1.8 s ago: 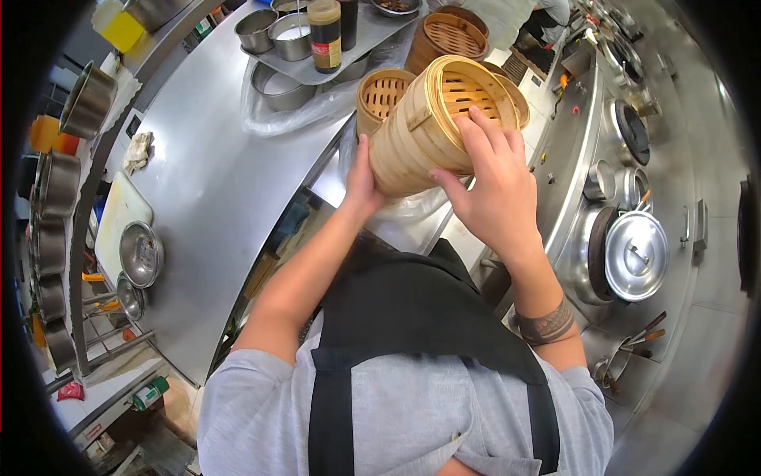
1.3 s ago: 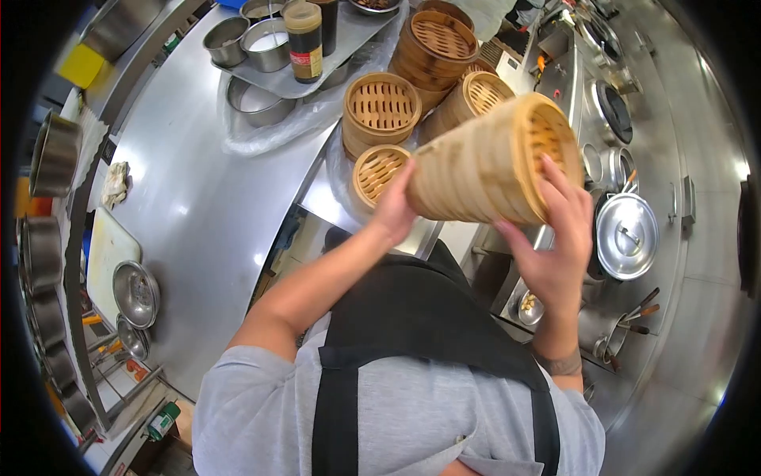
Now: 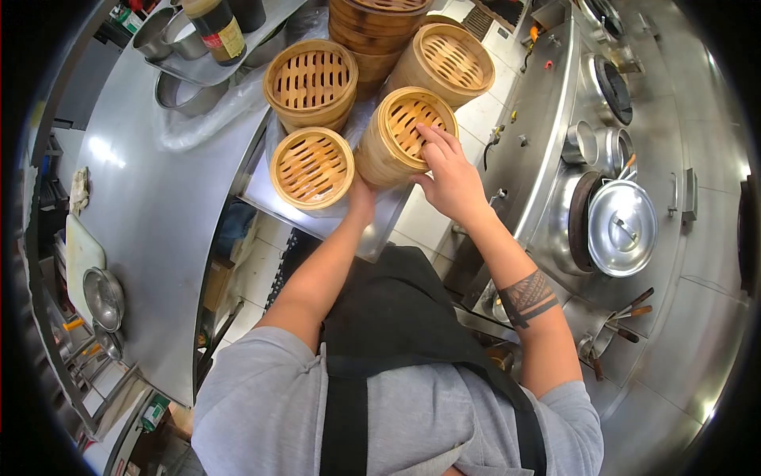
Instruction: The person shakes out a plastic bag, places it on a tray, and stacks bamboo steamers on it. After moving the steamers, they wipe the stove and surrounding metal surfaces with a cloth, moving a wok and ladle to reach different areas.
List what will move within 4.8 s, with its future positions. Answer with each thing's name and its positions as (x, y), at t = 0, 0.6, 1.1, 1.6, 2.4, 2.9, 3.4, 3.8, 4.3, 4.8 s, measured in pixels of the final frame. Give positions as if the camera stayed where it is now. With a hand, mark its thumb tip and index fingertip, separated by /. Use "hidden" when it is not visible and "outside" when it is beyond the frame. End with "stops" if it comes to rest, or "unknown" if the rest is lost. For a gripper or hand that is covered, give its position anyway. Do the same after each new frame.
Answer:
tall stack of light bamboo steamers: (402, 140) (392, 130) (382, 122) (387, 121) (391, 134) stops
small steel bowl of yellow food pieces: (507, 301) (507, 301) (507, 301) (507, 301) (507, 301) (510, 298) (531, 267) outside outside outside
left hand: (349, 164)/(363, 158) (400, 213)/(396, 193) (372, 250)/(379, 221) (294, 291)/(297, 276) (269, 294)/(277, 280) (268, 307)/(269, 294) (237, 252)/(240, 240) (236, 225)/(241, 215) (232, 221)/(238, 211) (291, 268)/(295, 264)
right hand: (420, 179)/(431, 161) (384, 166)/(396, 151) (396, 168)/(400, 153) (407, 203)/(421, 171) (474, 316)/(462, 304) (505, 303)/(495, 297) (528, 268)/(525, 269) outside (240, 67)/(246, 62) (363, 313)/(369, 302)

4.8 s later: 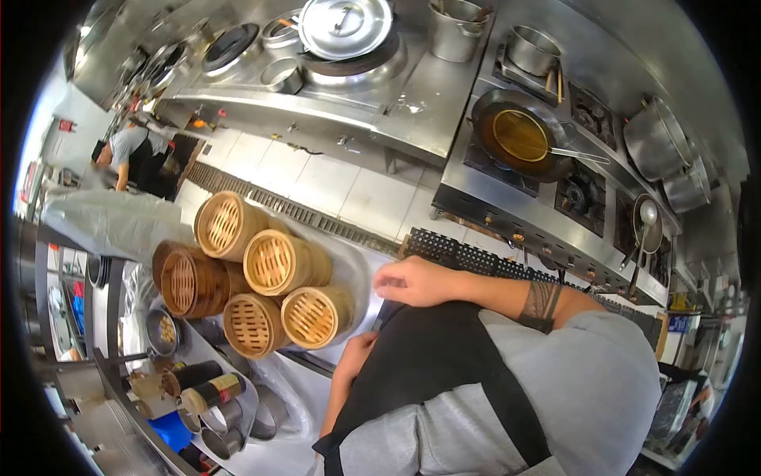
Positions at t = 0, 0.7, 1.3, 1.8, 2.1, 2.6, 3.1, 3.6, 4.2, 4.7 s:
left hand: (383, 340)/(384, 336) (456, 281)/(447, 286) (479, 260)/(470, 261) (464, 260)/(455, 259) (445, 277)/(436, 277) (453, 285)/(444, 284) (482, 282)/(471, 282) (514, 296)/(507, 294) (497, 283)/(490, 282) (498, 312)/(486, 315)
right hand: (384, 295)/(381, 288) (503, 241)/(498, 242) (540, 231)/(537, 234) (528, 234)/(527, 238) (508, 245)/(508, 250) (519, 274)/(517, 281) (557, 271)/(554, 272) (579, 277)/(574, 262) (566, 261)/(559, 243) (556, 270)/(546, 263)

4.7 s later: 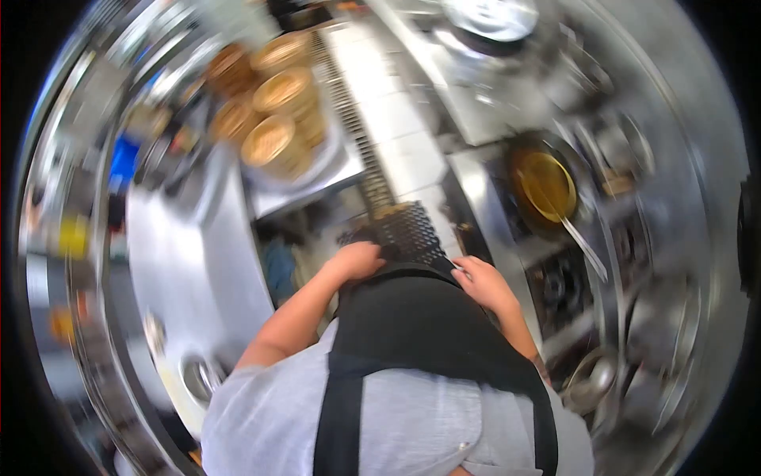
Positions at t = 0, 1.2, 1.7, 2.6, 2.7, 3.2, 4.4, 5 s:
crumpled stained cloth: hidden (154, 378) (152, 330) (260, 301) (292, 298) (419, 276) (556, 138) (544, 101)
off-white wiping cloth: hidden (153, 367) (152, 323) (268, 305) (304, 300) (434, 279) (597, 215) (642, 255)
left hand: (383, 264)/(375, 260) (248, 351)/(239, 338) (165, 330)/(153, 329) (263, 298)/(266, 297) (283, 300)/(289, 297) (392, 289)/(391, 287) (496, 143)/(501, 145) (497, 104)/(490, 99)
right hand: (458, 274)/(456, 263) (395, 352)/(393, 345) (382, 313)/(388, 309) (405, 274)/(408, 272) (432, 267)/(433, 269) (472, 253)/(472, 258) (572, 245)/(569, 230) (652, 263)/(651, 262)

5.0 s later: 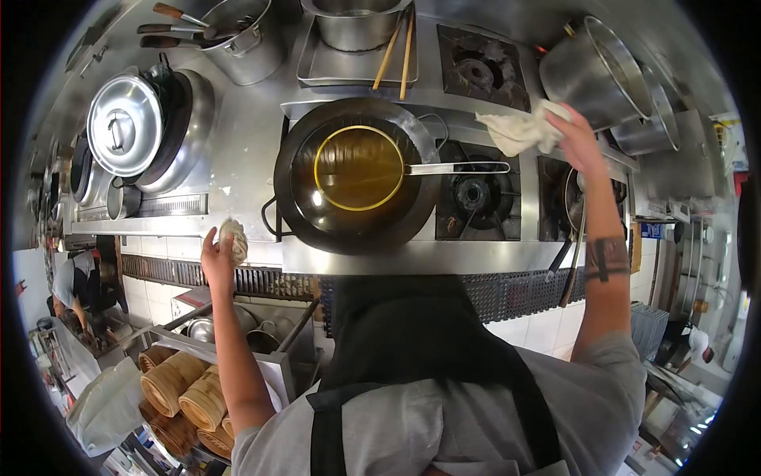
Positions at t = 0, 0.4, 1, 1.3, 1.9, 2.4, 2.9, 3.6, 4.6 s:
crumpled stained cloth: (233, 242) (281, 210) (289, 199) (287, 195) (327, 185) (448, 159) (523, 74) (483, 7) (468, 1)
off-white wiping cloth: (526, 129) (454, 115) (451, 116) (453, 123) (502, 154) (573, 184) (610, 169) (588, 107) (575, 96)
black two-handled wok of oil: (357, 175) (359, 175) (359, 175) (361, 174) (398, 182) (468, 183) (516, 135) (501, 74) (497, 61)
gold-rimmed mesh strainer: (358, 168) (359, 167) (359, 168) (362, 168) (398, 174) (470, 175) (517, 128) (502, 73) (498, 61)
left hand: (232, 233)/(225, 228) (248, 207)/(267, 212) (266, 215)/(274, 215) (268, 207)/(275, 211) (294, 189)/(298, 195) (371, 152)/(365, 160) (441, 59)/(425, 65) (443, 6)/(429, 6) outside
right hand: (546, 117)/(541, 107) (449, 102)/(438, 110) (438, 112)/(432, 115) (443, 117)/(436, 120) (495, 139)/(486, 139) (570, 167)/(560, 169) (606, 154)/(598, 153) (580, 105)/(574, 103) (574, 98)/(568, 97)

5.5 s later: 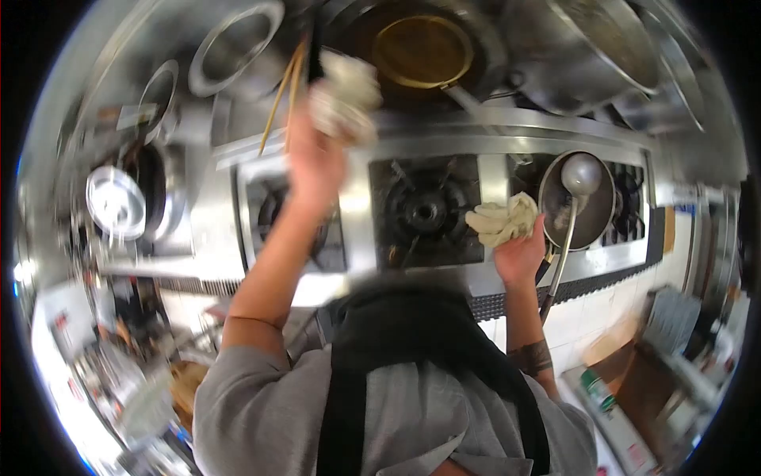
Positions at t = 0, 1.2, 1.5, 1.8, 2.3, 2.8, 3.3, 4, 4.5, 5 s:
crumpled stained cloth: (344, 99) (302, 378) (320, 340) (347, 305) (370, 302) (370, 304) (372, 302) (370, 302) (360, 308) (340, 361)
off-white wiping cloth: (504, 220) (280, 295) (421, 295) (455, 294) (327, 142) (239, 157) (335, 133) (300, 149) (398, 142) (336, 211)
left hand: (344, 132)/(334, 101) (300, 382)/(299, 375) (309, 336)/(317, 335) (332, 299)/(347, 299) (363, 285)/(370, 281) (367, 289)/(370, 285) (367, 288)/(371, 283) (365, 287)/(366, 280) (358, 306)/(360, 302) (338, 357)/(341, 356)
right hand: (542, 215)/(518, 198) (288, 316)/(275, 303) (427, 313)/(426, 294) (470, 291)/(472, 277) (326, 157)/(314, 139) (227, 174)/(218, 161) (358, 146)/(335, 129) (317, 155)/(297, 141) (382, 150)/(395, 140) (236, 184)/(244, 176)

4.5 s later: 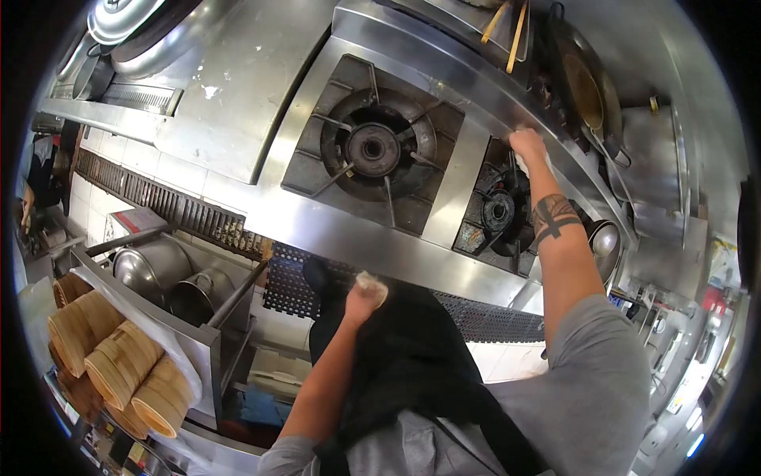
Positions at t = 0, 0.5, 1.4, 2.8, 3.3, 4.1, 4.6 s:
crumpled stained cloth: (372, 288) (304, 350) (261, 354) (277, 337) (264, 381) (266, 363) (220, 369)
off-white wiping cloth: (530, 138) (466, 160) (257, 249) (512, 291) (269, 203) (356, 259) (192, 351)
left hand: (374, 284)/(370, 281) (305, 344)/(304, 342) (263, 352)/(261, 343) (281, 340)/(278, 331) (269, 382)/(266, 372) (267, 365)/(262, 355) (203, 351)/(216, 330)
right hand: (516, 134)/(521, 135) (336, 45)/(343, 47) (266, 278)/(274, 269) (497, 296)/(511, 285) (254, 238)/(241, 218) (355, 283)/(349, 262) (211, 360)/(200, 336)

